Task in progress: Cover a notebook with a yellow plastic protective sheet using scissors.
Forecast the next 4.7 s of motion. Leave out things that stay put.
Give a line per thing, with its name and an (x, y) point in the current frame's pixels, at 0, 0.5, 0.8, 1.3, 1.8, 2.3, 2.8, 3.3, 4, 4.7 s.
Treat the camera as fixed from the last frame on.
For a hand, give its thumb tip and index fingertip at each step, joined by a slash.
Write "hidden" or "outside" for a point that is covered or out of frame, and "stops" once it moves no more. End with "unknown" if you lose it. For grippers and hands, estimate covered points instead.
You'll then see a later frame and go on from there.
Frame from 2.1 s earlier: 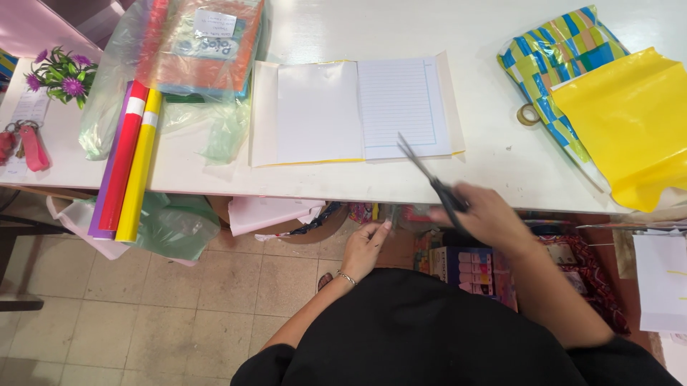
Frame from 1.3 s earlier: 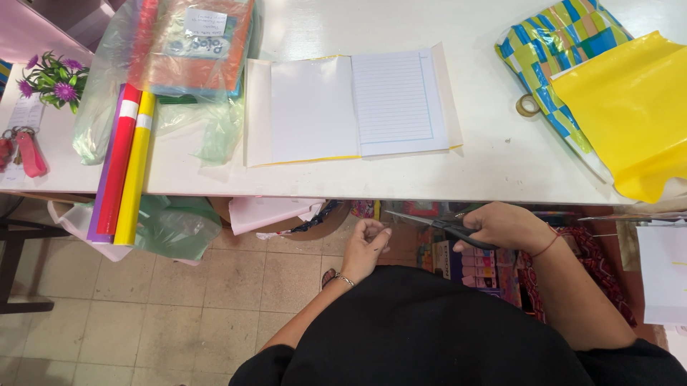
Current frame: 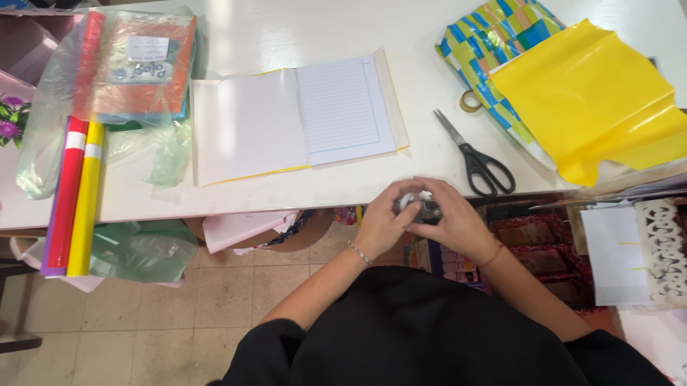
small clear tape roll: (416, 203) (442, 165) stops
left hand: (421, 206)/(421, 187) (424, 213)/(408, 203) (365, 221)/(346, 211) (344, 216)/(345, 217) (322, 235)/(322, 238) (248, 232)/(249, 233) (244, 216)/(245, 218) (249, 217)/(245, 221) (258, 203)/(252, 206) (268, 174)/(265, 180)
right hand: (404, 227)/(411, 178) (433, 175)/(450, 147) (419, 184)/(432, 155) (407, 198)/(406, 185) (336, 225)/(320, 214) (259, 235)/(261, 206) (268, 225)/(269, 201) (284, 215)/(286, 194) (282, 202)/(283, 193) (280, 169)/(285, 167)

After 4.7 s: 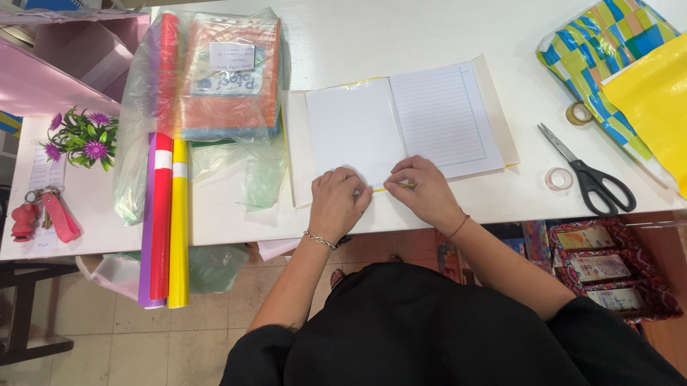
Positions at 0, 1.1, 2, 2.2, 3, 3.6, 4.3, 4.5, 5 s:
left hand: (370, 191)/(362, 196) (368, 191)/(360, 197) (368, 192)/(360, 197) (368, 192)/(360, 197) (351, 192)/(345, 184) (386, 214)/(379, 189) (364, 205)/(360, 189) (388, 231)/(389, 216) (426, 268)/(406, 232)
right hand: (386, 187)/(389, 183) (386, 187)/(388, 184) (386, 187)/(388, 185) (385, 186)/(388, 185) (388, 187)/(394, 177) (395, 210)/(382, 192) (410, 193)/(391, 185) (435, 193)/(429, 186) (443, 212)/(441, 207)

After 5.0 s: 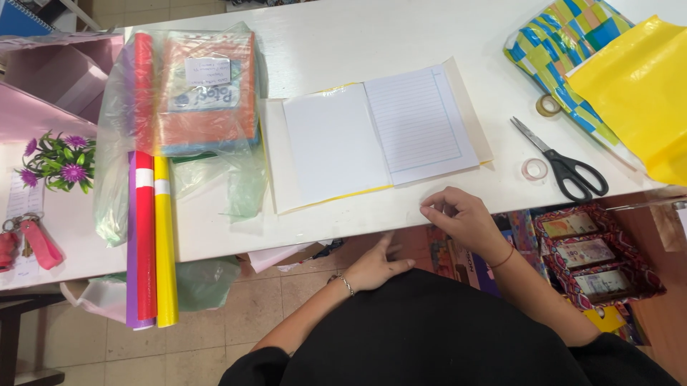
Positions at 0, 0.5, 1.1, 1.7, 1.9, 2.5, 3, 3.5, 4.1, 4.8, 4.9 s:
left hand: (414, 265)/(393, 231) (420, 237)/(420, 235) (401, 251)/(402, 258) (384, 252)/(380, 256) (382, 250)/(378, 254) (367, 231)/(363, 229) (390, 257)/(384, 231) (370, 257)/(366, 254) (330, 219)/(329, 208) (321, 203)/(311, 195) (321, 203)/(311, 197)
right hand: (425, 209)/(423, 204) (427, 215)/(426, 211) (429, 223)/(402, 221) (401, 241)/(396, 228) (397, 236)/(394, 227) (397, 232)/(397, 228) (393, 246)/(393, 243) (378, 259)/(367, 244) (351, 213)/(352, 203) (341, 196)/(341, 186) (341, 196)/(340, 186)

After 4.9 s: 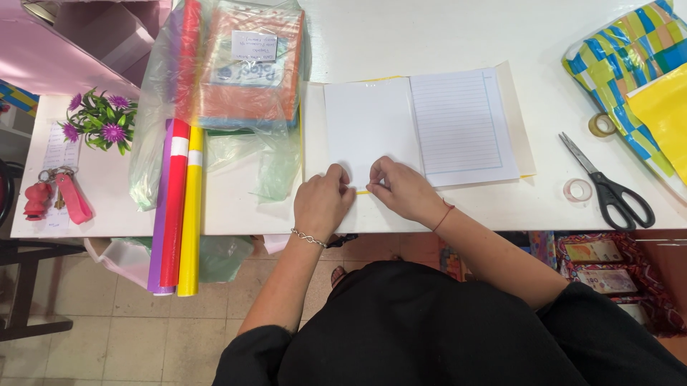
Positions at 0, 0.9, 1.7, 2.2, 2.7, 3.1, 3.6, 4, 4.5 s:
left hand: (352, 194)/(343, 186) (350, 191)/(345, 185) (375, 213)/(360, 189) (359, 210)/(349, 189) (336, 205)/(328, 183) (389, 263)/(379, 246) (360, 243)/(363, 239) (376, 284)/(377, 276) (341, 205)/(341, 202)
right hand: (374, 189)/(374, 179) (371, 190)/(374, 184) (370, 189)/(375, 184) (387, 206)/(375, 191) (390, 201)/(375, 184) (403, 203)/(397, 196) (403, 204)/(397, 199) (383, 288)/(352, 245) (359, 204)/(359, 192)

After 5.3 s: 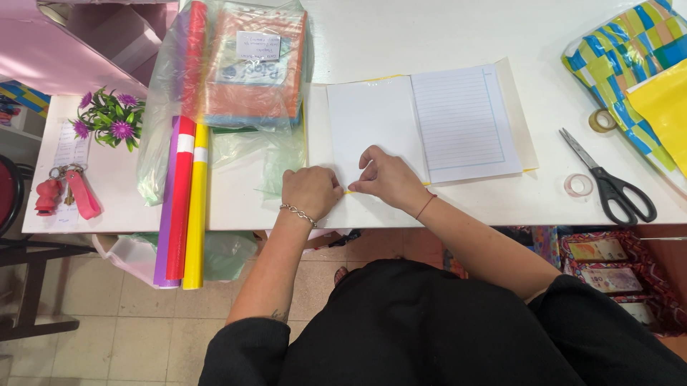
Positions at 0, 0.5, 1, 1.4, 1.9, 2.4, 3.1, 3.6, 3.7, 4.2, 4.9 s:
open notebook with yellow cover: (421, 130) (421, 130) (421, 130) (421, 130) (421, 130) (421, 130) (419, 130) (419, 142) (420, 143) (455, 168) (424, 121)
left hand: (336, 190)/(335, 193) (337, 187)/(334, 192) (335, 188)/(331, 192) (332, 184)/(324, 186) (364, 213)/(343, 186) (366, 217)/(340, 185) (326, 190)/(297, 160) (348, 218)/(351, 198) (363, 231)/(350, 194) (371, 157)/(363, 150) (497, 234)/(466, 189)
right hand: (353, 190)/(362, 170) (353, 190)/(361, 170) (354, 189)/(361, 169) (354, 189)/(360, 170) (353, 189)/(366, 174) (353, 188)/(374, 174) (411, 216)/(404, 208) (407, 210)/(408, 191) (416, 205)/(417, 190) (489, 227)/(485, 211) (484, 97)/(473, 80)

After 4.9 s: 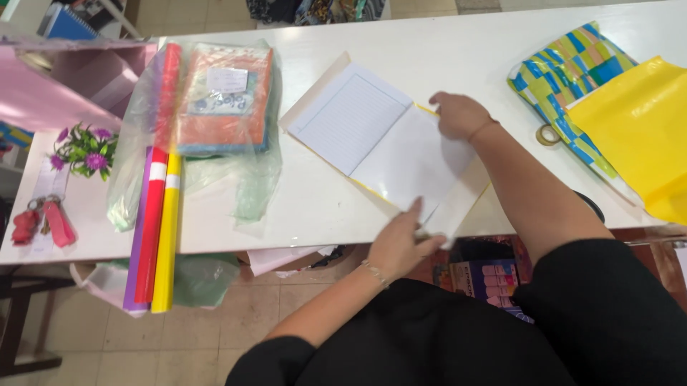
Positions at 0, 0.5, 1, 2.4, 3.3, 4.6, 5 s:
open notebook with yellow cover: (382, 140) (370, 147) stops
left hand: (448, 242)/(421, 201) (417, 212)/(422, 194) (427, 209)/(431, 196) (443, 200)/(449, 196) (444, 200)/(449, 195) (444, 201)/(449, 196) (456, 205)/(451, 195)
right hand: (442, 117)/(431, 102) (440, 184)/(430, 168) (445, 210)/(451, 205) (454, 201)/(466, 201) (475, 209)/(479, 200) (467, 205)/(477, 200) (465, 207)/(477, 201)

